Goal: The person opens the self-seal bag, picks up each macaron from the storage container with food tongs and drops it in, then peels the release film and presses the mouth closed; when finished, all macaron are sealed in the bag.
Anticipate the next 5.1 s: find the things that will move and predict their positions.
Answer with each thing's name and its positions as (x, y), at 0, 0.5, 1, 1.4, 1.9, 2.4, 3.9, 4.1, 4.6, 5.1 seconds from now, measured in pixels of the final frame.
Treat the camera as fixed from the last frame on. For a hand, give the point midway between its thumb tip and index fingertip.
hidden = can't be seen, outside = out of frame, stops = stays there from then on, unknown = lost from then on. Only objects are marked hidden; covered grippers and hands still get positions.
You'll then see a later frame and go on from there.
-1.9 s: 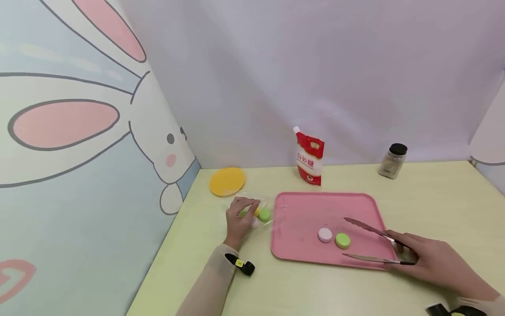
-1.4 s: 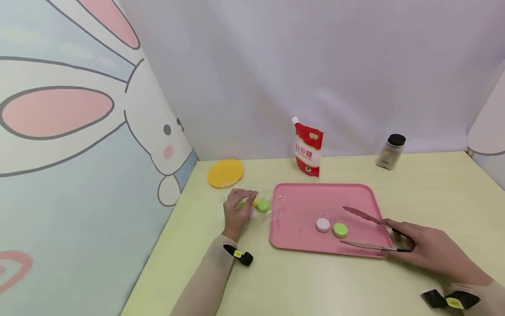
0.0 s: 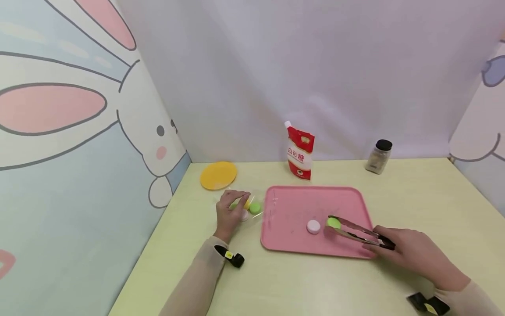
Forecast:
metal food tongs with black handles: (361, 233) (353, 221) (296, 205) (277, 205) (274, 210) (306, 204) (367, 220) stops
green macaron: (334, 223) (327, 208) (278, 201) (259, 204) (253, 218) stops
right hand: (378, 252) (367, 238) (309, 217) (289, 217) (283, 219) (318, 219) (377, 235) (377, 237) (377, 239) (374, 234)

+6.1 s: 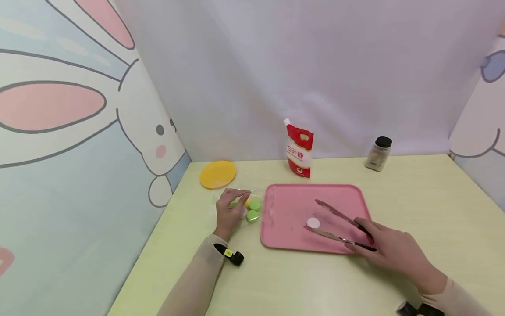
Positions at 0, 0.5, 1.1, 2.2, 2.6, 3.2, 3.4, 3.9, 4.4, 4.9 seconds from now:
metal food tongs with black handles: (346, 229) (344, 232) (343, 233) (341, 226) (308, 208) (269, 196) (267, 195) (272, 194) (287, 193) (327, 191)
pale pink macaron: (313, 223) (313, 223) (316, 219) (315, 212) (285, 202) (250, 196) (248, 195) (253, 195) stops
right hand: (357, 240) (359, 250) (362, 252) (360, 246) (325, 225) (278, 207) (274, 206) (281, 205) (296, 208) (343, 213)

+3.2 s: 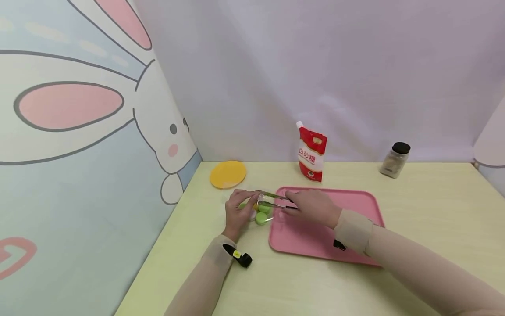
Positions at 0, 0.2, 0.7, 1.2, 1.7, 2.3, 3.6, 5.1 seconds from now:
metal food tongs with black handles: (279, 201) (278, 200) (282, 199) (298, 199) (341, 200) (414, 215) (420, 230) (413, 233)
left hand: (257, 197) (257, 197) (259, 196) (260, 196) (260, 196) (260, 197) (260, 196) (267, 187)
right hand: (288, 211) (284, 209) (291, 209) (306, 213) (356, 221) (417, 223) (425, 223) (376, 208)

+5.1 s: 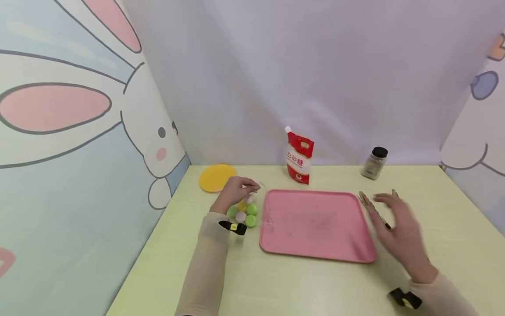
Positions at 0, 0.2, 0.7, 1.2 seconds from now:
right hand: (360, 208) (298, 215) (263, 224) unknown

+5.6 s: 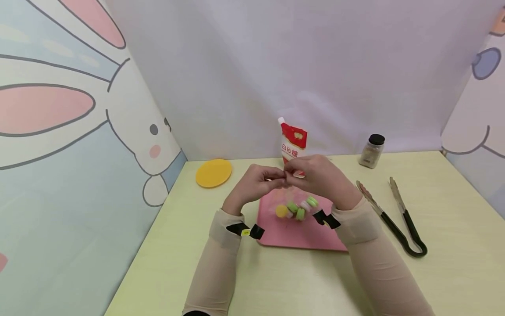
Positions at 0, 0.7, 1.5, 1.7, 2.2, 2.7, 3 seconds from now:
right hand: (286, 179) (288, 183) (290, 180) (288, 183) (290, 179) (305, 155) unknown

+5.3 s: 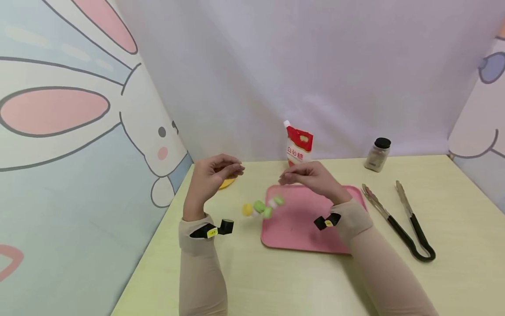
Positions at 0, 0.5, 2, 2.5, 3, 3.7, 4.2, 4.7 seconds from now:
clear self-seal bag with macarons: (262, 195) (293, 193) (295, 197) (296, 201) (297, 199) (301, 211) (299, 210) (266, 189)
left hand: (240, 168) (261, 173) (275, 176) (292, 192) (272, 185) (274, 183) (272, 182) (236, 175)
right hand: (286, 180) (311, 175) (315, 179) (303, 190) (322, 184) (328, 185) (323, 183) (293, 184)

